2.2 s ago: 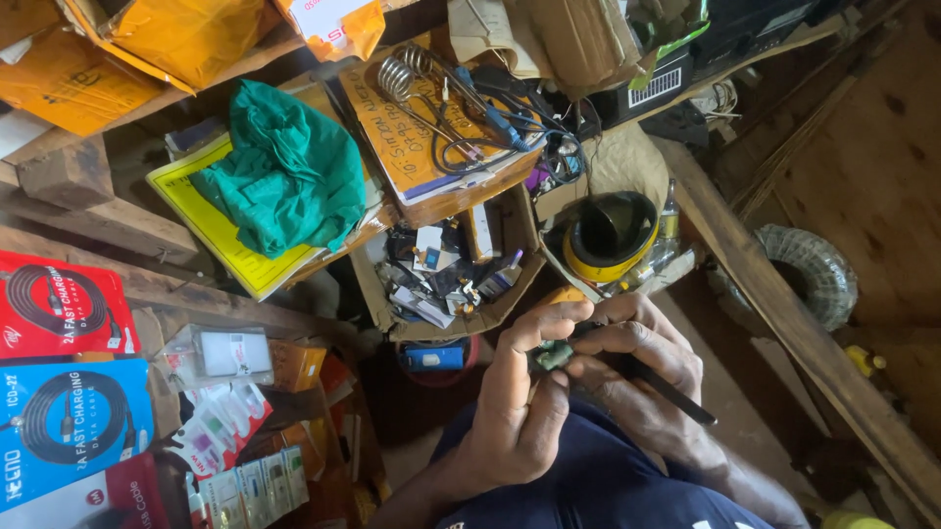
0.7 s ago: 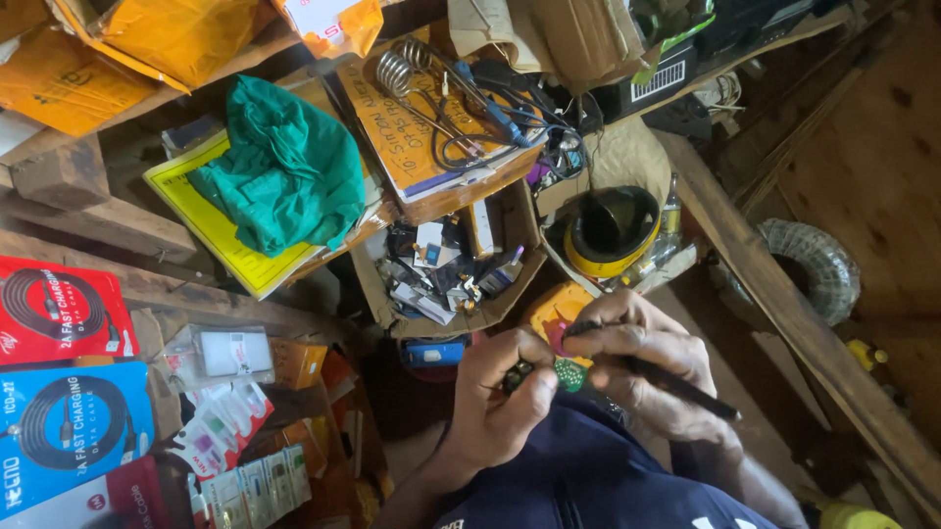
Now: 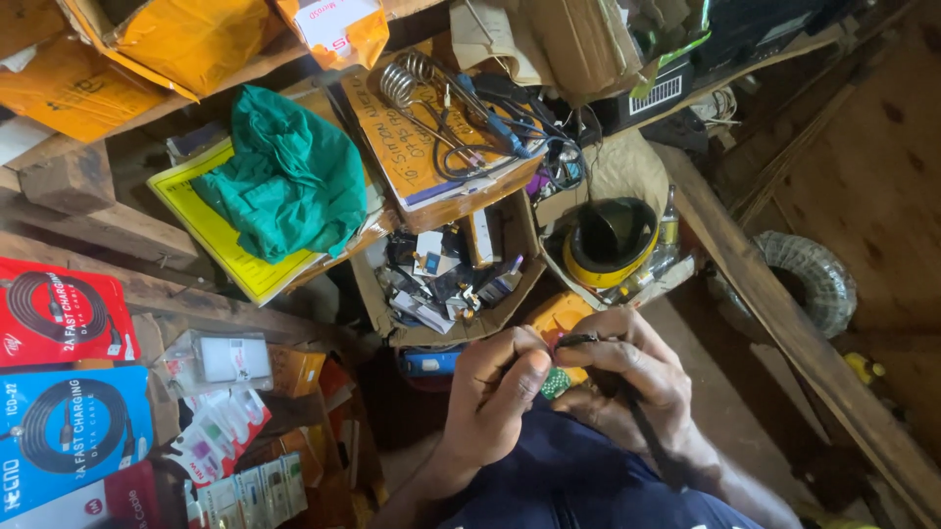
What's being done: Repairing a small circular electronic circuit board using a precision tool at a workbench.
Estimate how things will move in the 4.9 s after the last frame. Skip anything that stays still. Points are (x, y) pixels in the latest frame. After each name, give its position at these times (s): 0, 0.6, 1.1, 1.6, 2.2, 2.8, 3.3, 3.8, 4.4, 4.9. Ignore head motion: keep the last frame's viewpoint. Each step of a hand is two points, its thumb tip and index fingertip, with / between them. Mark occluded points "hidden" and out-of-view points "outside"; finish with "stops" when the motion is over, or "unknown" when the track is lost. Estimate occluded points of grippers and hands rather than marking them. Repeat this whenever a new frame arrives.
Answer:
long black tweezers: (641, 420) (646, 443) (648, 447) (647, 447) (640, 447) (635, 449) (635, 445) (638, 446) (634, 447) (630, 448)
left hand: (539, 355)/(540, 385) (546, 363)/(547, 398) (553, 373)/(557, 396) (548, 372)/(554, 397) (541, 376)/(548, 399) (532, 383)/(538, 404) (533, 383)/(541, 403) (533, 378)/(544, 401) (536, 384)/(544, 399) (529, 388)/(542, 403)
right hand: (560, 407)/(560, 353) (563, 404)/(576, 353) (568, 413)/(578, 361) (568, 411)/(577, 358) (563, 415)/(569, 361) (556, 418)/(562, 364) stops

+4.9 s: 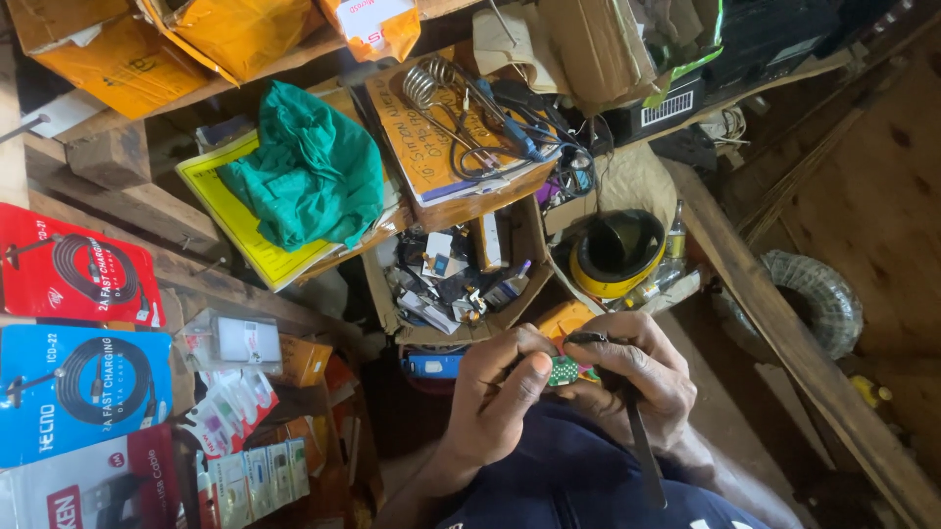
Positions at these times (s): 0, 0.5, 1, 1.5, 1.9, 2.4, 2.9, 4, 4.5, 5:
small round green circuit board: (563, 370) (559, 369) (574, 367) (571, 366) (568, 357) (579, 364) (580, 359) (564, 353) (577, 352) (570, 343)
long black tweezers: (637, 425) (634, 423) (648, 423) (645, 420) (638, 408) (651, 420) (654, 415) (629, 398) (644, 401) (647, 366)
left hand: (542, 358)/(553, 379) (536, 357)/(551, 380) (508, 362)/(562, 355) (472, 398)/(539, 320) (534, 378)/(537, 323) (540, 371)/(552, 320) (549, 373)/(553, 319) (539, 370)/(547, 319) (546, 372)/(555, 325) (548, 369)/(554, 315)
right hand: (564, 395)/(571, 345) (560, 394)/(567, 343) (574, 392)/(580, 342) (573, 388)/(581, 341) (571, 382)/(578, 337) (586, 387)/(589, 340) (585, 383)/(591, 336) (574, 369)/(565, 331) (584, 366)/(571, 341) (579, 349)/(567, 350)

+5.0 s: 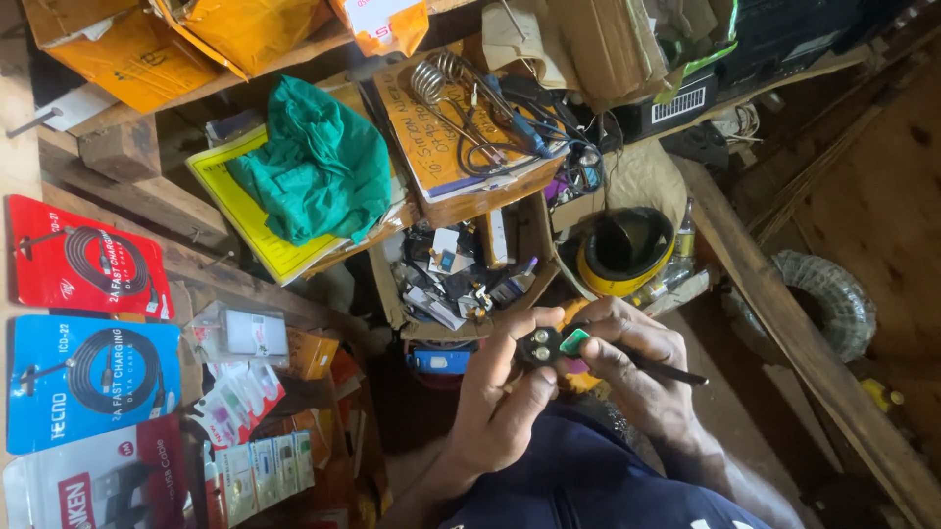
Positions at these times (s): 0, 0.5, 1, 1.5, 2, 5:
small round green circuit board: (573, 342) (567, 338) (565, 340) (560, 347) (563, 354) (609, 337)
round black plastic housing with metal contacts: (538, 347) (536, 345) (521, 348) (524, 353) (529, 343) (573, 353)
long black tweezers: (651, 367) (645, 353) (648, 353) (629, 342) (639, 334) (694, 348)
left hand: (552, 369)/(558, 314) (549, 367)/(562, 314) (547, 343)/(555, 341) (550, 338)/(563, 319) (556, 348)/(537, 328) (581, 378)/(594, 340)
right hand: (583, 349)/(571, 349) (578, 345)/(569, 350) (587, 340)/(569, 358) (567, 354)/(554, 338) (571, 358)/(572, 357) (612, 346)/(606, 343)

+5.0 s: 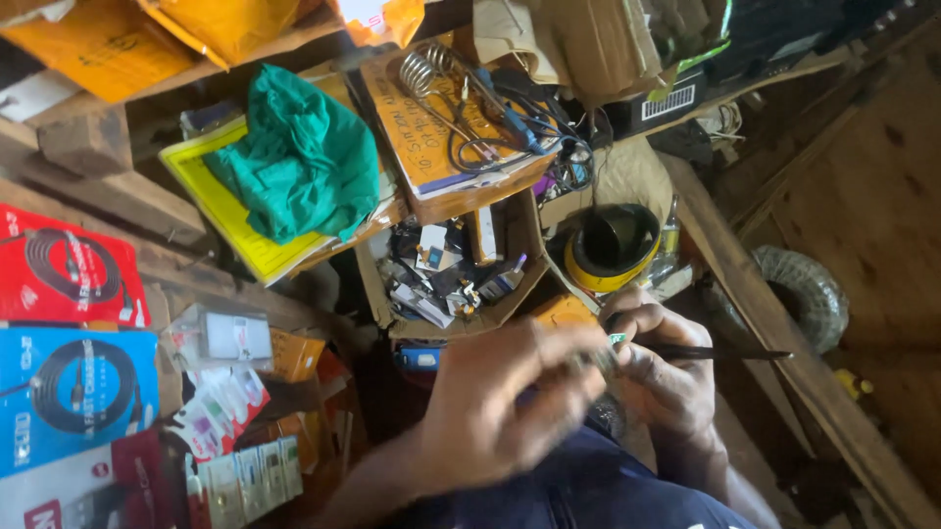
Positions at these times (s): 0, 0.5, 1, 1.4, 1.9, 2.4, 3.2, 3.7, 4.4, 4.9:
small round green circuit board: (616, 341) (569, 336) (584, 333) (588, 334) (577, 340) (571, 341) stops
round black plastic housing with metal contacts: (588, 363) (554, 328) (567, 340) (566, 335) (565, 347) hidden hidden hidden hidden hidden
long black tweezers: (703, 353) (640, 340) (665, 345) (671, 352) (659, 358) (647, 362) (629, 368) (638, 370) stops
left hand: (597, 390)/(609, 349) (544, 348)/(551, 299) (566, 356)/(573, 312) (566, 354)/(562, 312) (562, 354)/(563, 322) (551, 351)/(562, 319) (565, 359)/(562, 335) (564, 360)/(562, 338) (567, 366)/(562, 338) (559, 361)/(557, 337)
right hand: (620, 351)/(611, 347) (580, 344)/(581, 346) (593, 340)/(595, 345) (595, 344)/(595, 345) (585, 356)/(588, 350) (575, 357)/(584, 348) (572, 351)/(583, 352) (574, 356)/(587, 355) (576, 360)/(579, 343) (571, 362)/(578, 347)

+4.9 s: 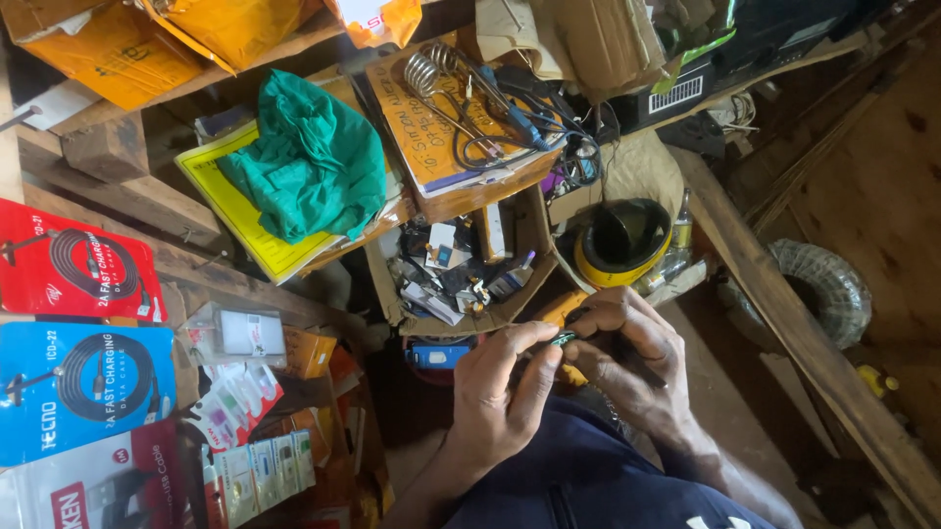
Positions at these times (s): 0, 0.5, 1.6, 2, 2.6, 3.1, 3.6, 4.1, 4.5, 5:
small round green circuit board: (562, 338) (551, 337) (539, 333) (534, 330) (535, 338) (534, 347) (537, 355) (541, 351) (546, 347) (545, 342)
long black tweezers: (632, 360) (631, 351) (652, 349) (622, 379) (590, 400) (585, 423) (582, 432) (593, 421) (608, 410) (610, 407)
left hand: (554, 353)/(553, 329) (540, 343)/(542, 327) (524, 338)/(519, 321) (524, 342)/(513, 323) (528, 352)/(517, 333) (520, 361)/(514, 342) (514, 368)/(517, 346) (534, 370)/(527, 351) (534, 367)/(523, 343) (539, 364)/(526, 336)
right hand: (566, 354)/(574, 339) (574, 349)/(578, 332) (581, 341)/(593, 333) (565, 342)/(588, 349) (540, 386)/(559, 351) (538, 385)/(549, 356) (539, 387)/(552, 360) (546, 374)/(554, 356) (549, 369)/(565, 357) (550, 363)/(566, 343)

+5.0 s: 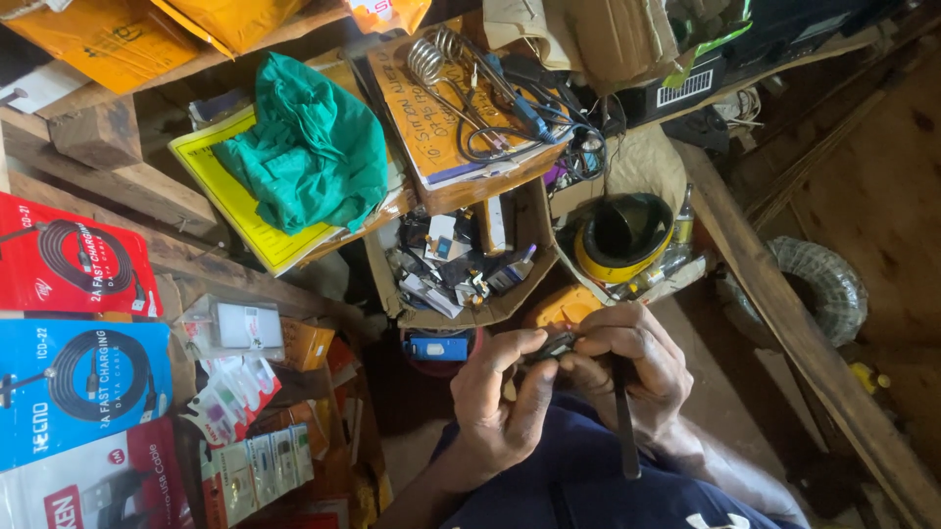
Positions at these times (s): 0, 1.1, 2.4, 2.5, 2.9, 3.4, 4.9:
small round green circuit board: (557, 344) hidden (605, 352) (607, 349) (604, 353) (609, 353) (568, 337)
round black plastic housing with metal contacts: (550, 350) (567, 357) (555, 323) (556, 321) (556, 326) (559, 331) (562, 340)
long black tweezers: (623, 411) (642, 415) (597, 383) (602, 381) (604, 381) (608, 396) (653, 442)
left hand: (550, 366)/(537, 337) (553, 374)/(541, 359) (532, 336)/(546, 300) (533, 335)/(546, 299) (538, 339)/(544, 306) (543, 343)/(547, 314) (554, 357)/(568, 317)
right hand: (562, 365)/(579, 345) (572, 374)/(590, 343) (561, 356)/(570, 302) (563, 353)/(570, 302) (559, 356)/(565, 312) (563, 369)/(567, 321) (614, 359)/(583, 333)

